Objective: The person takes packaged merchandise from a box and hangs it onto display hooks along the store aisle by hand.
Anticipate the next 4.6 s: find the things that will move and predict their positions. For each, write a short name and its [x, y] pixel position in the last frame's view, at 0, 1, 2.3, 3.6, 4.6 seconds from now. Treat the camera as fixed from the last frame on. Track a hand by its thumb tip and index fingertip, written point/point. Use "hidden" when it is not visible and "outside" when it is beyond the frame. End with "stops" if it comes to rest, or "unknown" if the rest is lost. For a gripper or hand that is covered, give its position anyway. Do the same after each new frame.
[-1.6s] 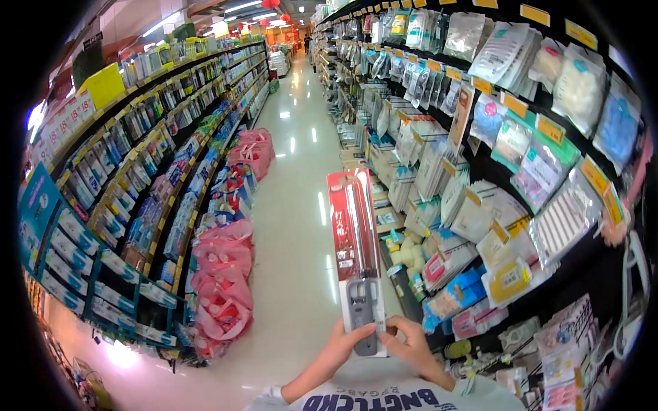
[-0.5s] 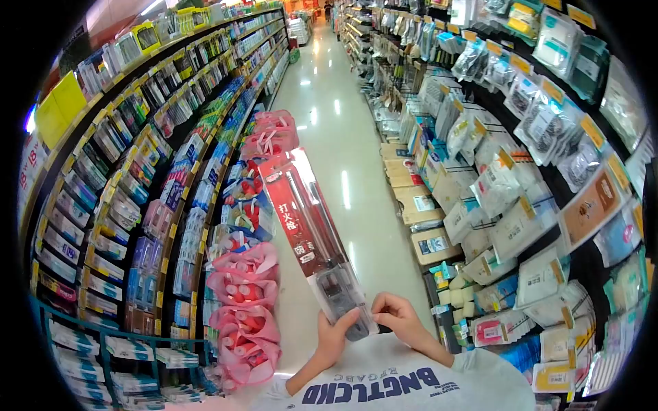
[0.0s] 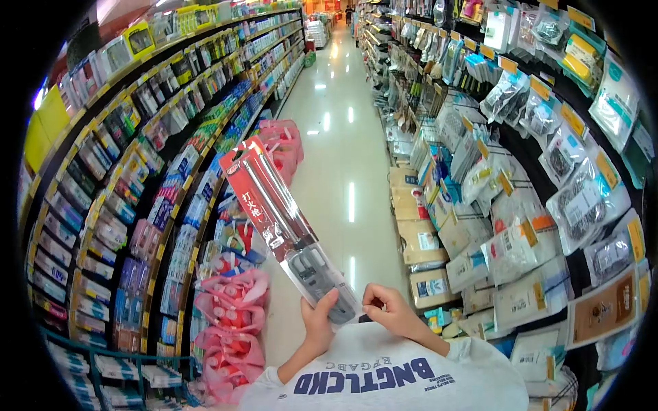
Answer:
gray utility lighter in red blister pack: [288, 231] [309, 107] [337, 74] [332, 54] [380, 49]
left hand: [331, 290]/[331, 275] [317, 128]/[320, 130] [341, 81]/[342, 86] [332, 59]/[334, 61] [370, 50]/[371, 54]
right hand: [364, 310]/[369, 310] [331, 144]/[331, 148] [346, 87]/[347, 90] [336, 60]/[333, 60] [379, 51]/[377, 52]

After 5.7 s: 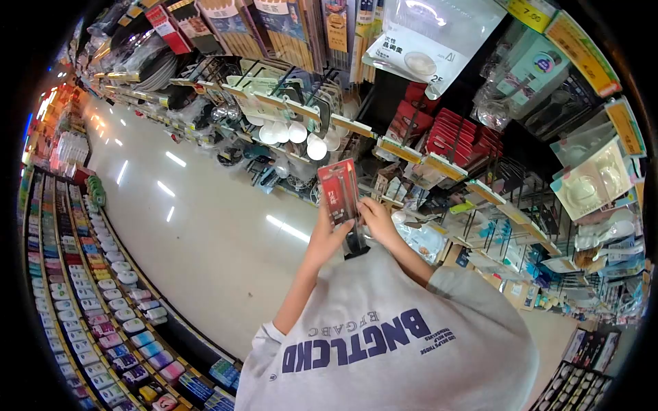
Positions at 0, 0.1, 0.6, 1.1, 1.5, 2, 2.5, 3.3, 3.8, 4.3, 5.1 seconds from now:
gray utility lighter in red blister pack: [343, 203] [345, 191] [353, 166] [339, 168] [342, 181] [349, 183] [354, 182] [357, 187] [351, 193] [353, 208] [415, 225]
yellow and green price tag holder: [352, 125] [352, 125] [352, 125] [359, 148] [364, 145] [363, 150] [360, 153] [359, 154] [359, 143] stops
left hand: [352, 222]/[326, 188] [349, 207]/[327, 174] [349, 150]/[344, 130] [329, 145]/[339, 129] [323, 152]/[340, 140] [337, 152]/[347, 141] [342, 143]/[350, 138] [343, 155]/[357, 147] [342, 166]/[359, 161] [349, 182]/[365, 177] [434, 195]/[443, 184]
right hand: [359, 205]/[357, 206] [359, 193]/[355, 195] [361, 174]/[360, 177] [350, 174]/[350, 179] [348, 186]/[346, 188] [357, 187]/[356, 194] [362, 184]/[361, 189] [364, 191]/[362, 197] [360, 205]/[359, 206] [360, 220]/[357, 220] [425, 232]/[421, 234]

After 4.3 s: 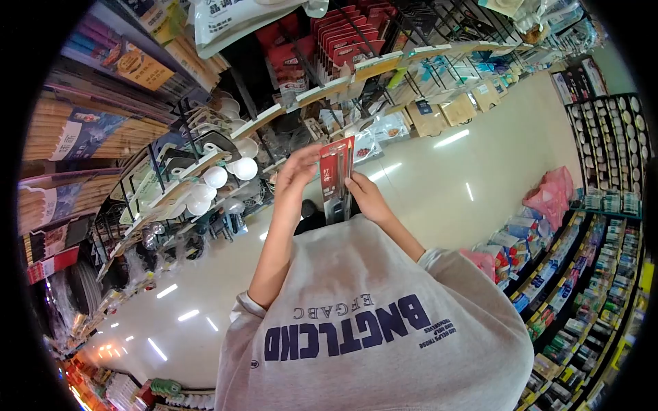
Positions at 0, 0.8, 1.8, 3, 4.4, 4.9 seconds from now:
gray utility lighter in red blister pack: [336, 180] [390, 133] [420, 95] [382, 90] hidden hidden
left hand: [314, 169]/[319, 148] [388, 97]/[383, 80] [407, 77]/[398, 67] [387, 108]/[384, 99] [453, 259]/[449, 259] [556, 212]/[550, 215]
right hand: [349, 178]/[344, 180] [404, 129]/[401, 133] [421, 95]/[418, 100] [382, 77]/[378, 65] [440, 181]/[435, 165] [550, 209]/[545, 204]

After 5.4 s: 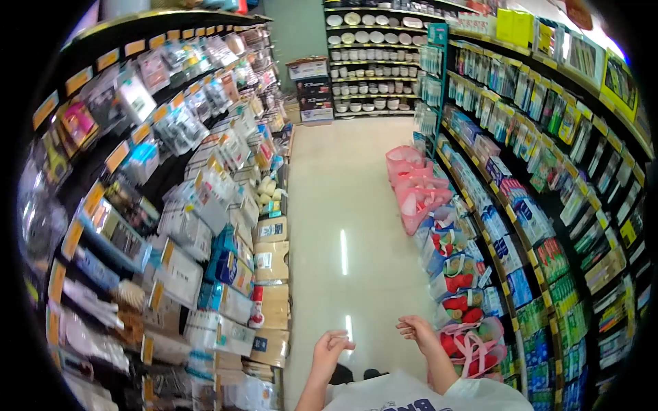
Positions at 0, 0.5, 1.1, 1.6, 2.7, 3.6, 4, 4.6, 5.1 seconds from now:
left hand: [346, 339]/[346, 335] [265, 237]/[267, 232] [255, 203]/[248, 194] [285, 151]/[280, 148] [284, 117]/[285, 118] [310, 91]/[310, 92] [305, 81]/[306, 81] [296, 80]/[296, 81] [309, 70]/[308, 70]
right hand: [408, 319]/[401, 320] [331, 228]/[328, 231] [306, 199]/[303, 204] [331, 142]/[328, 146] [307, 115]/[306, 118] [328, 91]/[327, 94] [325, 80]/[325, 82] [310, 79]/[309, 81] [321, 69]/[320, 70]

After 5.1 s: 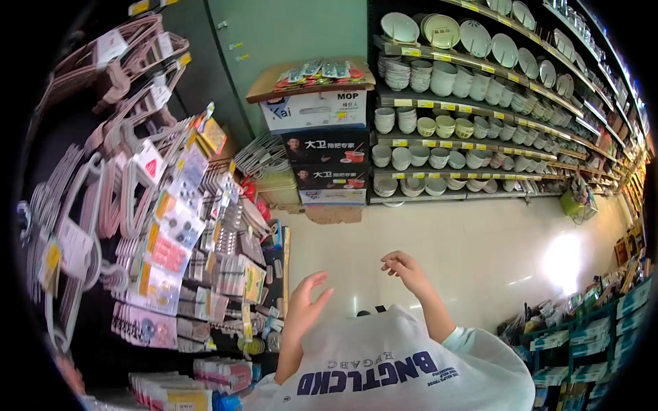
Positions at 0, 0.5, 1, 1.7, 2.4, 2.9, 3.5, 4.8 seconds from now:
gray utility lighter in red blister pack: [328, 70] [328, 70] [328, 70] [328, 70] [331, 73] [331, 88] [326, 145] [268, 404]
left hand: [330, 292]/[325, 276] [358, 209]/[356, 200] [320, 135]/[321, 130] [322, 86]/[319, 83] [326, 75]/[326, 79] [324, 100]/[326, 103] [351, 156]/[355, 159] [358, 386]/[360, 379]
right hand: [390, 260]/[383, 260] [408, 210]/[403, 212] [363, 135]/[359, 139] [339, 78]/[332, 81] [346, 74]/[332, 84] [336, 95]/[330, 101] [350, 148]/[350, 163] [361, 363]/[356, 380]

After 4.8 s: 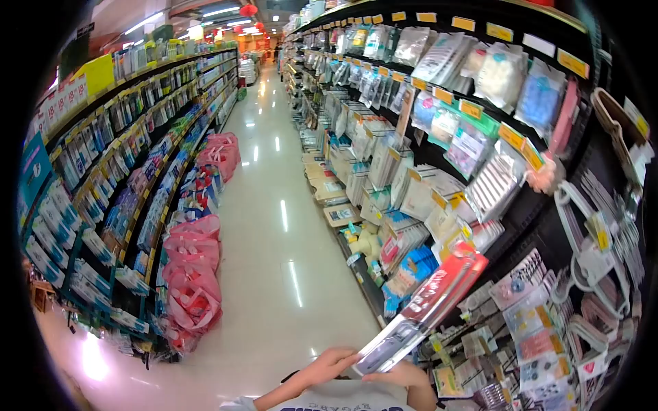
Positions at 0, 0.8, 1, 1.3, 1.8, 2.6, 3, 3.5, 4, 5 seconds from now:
gray utility lighter in red blister pack: [424, 310] [285, 189] [252, 182] [232, 179] [235, 139] [245, 107] [234, 117] [238, 98] [262, 99] [259, 88]
left hand: [357, 356]/[354, 361] [264, 245]/[271, 239] [251, 230]/[256, 225] [243, 213]/[245, 209] [251, 163]/[252, 161] [242, 126]/[243, 125] [233, 129]/[235, 128] [244, 110]/[246, 111] [262, 103]/[264, 104] [255, 92]/[256, 93]
right hand: [364, 379]/[362, 361] [267, 241]/[267, 236] [253, 225]/[252, 224] [247, 208]/[246, 210] [257, 158]/[254, 159] [247, 124]/[247, 125] [239, 125]/[238, 127] [248, 103]/[245, 105] [266, 102]/[264, 104] [257, 92]/[256, 93]

